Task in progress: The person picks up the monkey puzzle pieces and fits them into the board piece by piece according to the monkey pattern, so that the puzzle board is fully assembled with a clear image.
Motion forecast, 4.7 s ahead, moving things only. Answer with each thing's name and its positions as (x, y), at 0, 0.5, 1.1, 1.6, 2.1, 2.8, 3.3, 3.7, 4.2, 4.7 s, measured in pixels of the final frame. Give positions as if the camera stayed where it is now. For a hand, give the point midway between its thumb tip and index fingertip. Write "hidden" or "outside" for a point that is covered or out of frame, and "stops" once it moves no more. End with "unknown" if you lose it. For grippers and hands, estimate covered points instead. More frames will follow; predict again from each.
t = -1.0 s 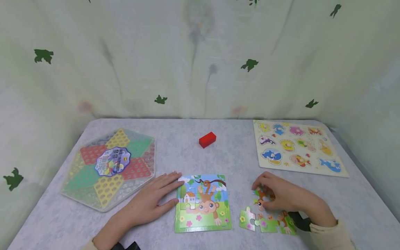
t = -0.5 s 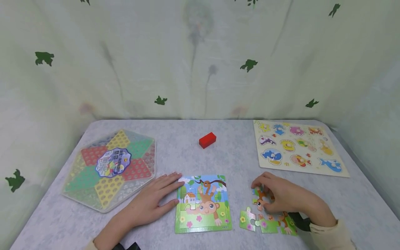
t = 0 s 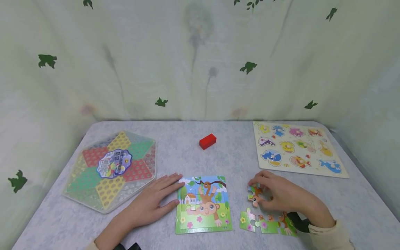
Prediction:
puzzle piece with monkey eye and body: (256, 196) (250, 192) (241, 186) (227, 187) (216, 196) (206, 202) stops
right hand: (246, 194) (243, 190) (232, 185) (220, 184) (208, 193) (198, 200) (195, 202) (195, 201) (193, 199) (196, 197)

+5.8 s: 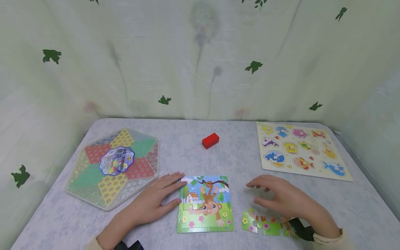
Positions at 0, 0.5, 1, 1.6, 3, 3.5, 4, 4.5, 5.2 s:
puzzle piece with monkey ear and tree: (286, 204) (286, 204) (286, 204) (283, 201) (271, 195) (271, 194) (267, 195) stops
right hand: (245, 194) (259, 194) (268, 198) (271, 199) (263, 197) (261, 195) (256, 193) (256, 198) (253, 196)

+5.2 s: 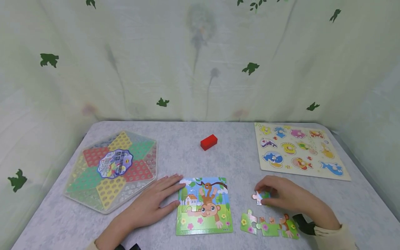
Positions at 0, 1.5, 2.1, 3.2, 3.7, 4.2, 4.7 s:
puzzle piece with monkey ear and tree: (262, 197) (259, 196) (245, 190) (217, 204) stops
right hand: (252, 197) (250, 197) (236, 191) (209, 206) stops

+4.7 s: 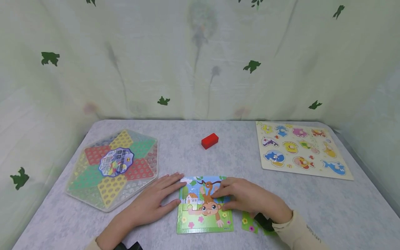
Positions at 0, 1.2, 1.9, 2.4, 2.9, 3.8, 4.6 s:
green corner puzzle piece with yellow and pink flowers: (249, 223) (249, 223) (249, 223) (249, 223) (247, 217) (242, 208) (236, 203)
right hand: (211, 204) (217, 201) (235, 209) (238, 215) (239, 212) (232, 209) (229, 205)

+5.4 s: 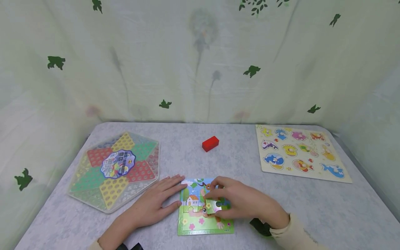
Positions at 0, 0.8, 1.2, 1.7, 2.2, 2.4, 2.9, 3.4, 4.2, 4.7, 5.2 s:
green corner puzzle piece with yellow and pink flowers: (213, 206) (196, 219) (195, 221) (192, 222) stops
right hand: (204, 207) (188, 219) (188, 223) (185, 225) (182, 223) (181, 223) (183, 222) (189, 217) (226, 218) (242, 221) (257, 226)

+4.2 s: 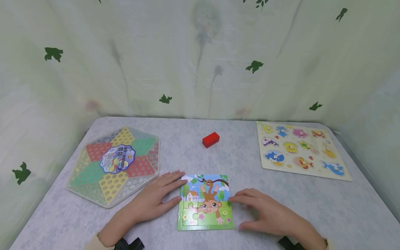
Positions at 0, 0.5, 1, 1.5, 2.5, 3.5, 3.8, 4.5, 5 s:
green edge puzzle piece with pink flower and monkey chin: (269, 220) (269, 220) (269, 220) (267, 220) (257, 209) (229, 202) (219, 207) (206, 218) (206, 219)
right hand: (226, 214) (242, 217) (256, 223) (256, 219) (247, 210) (222, 202) (210, 205) (198, 217) (197, 217)

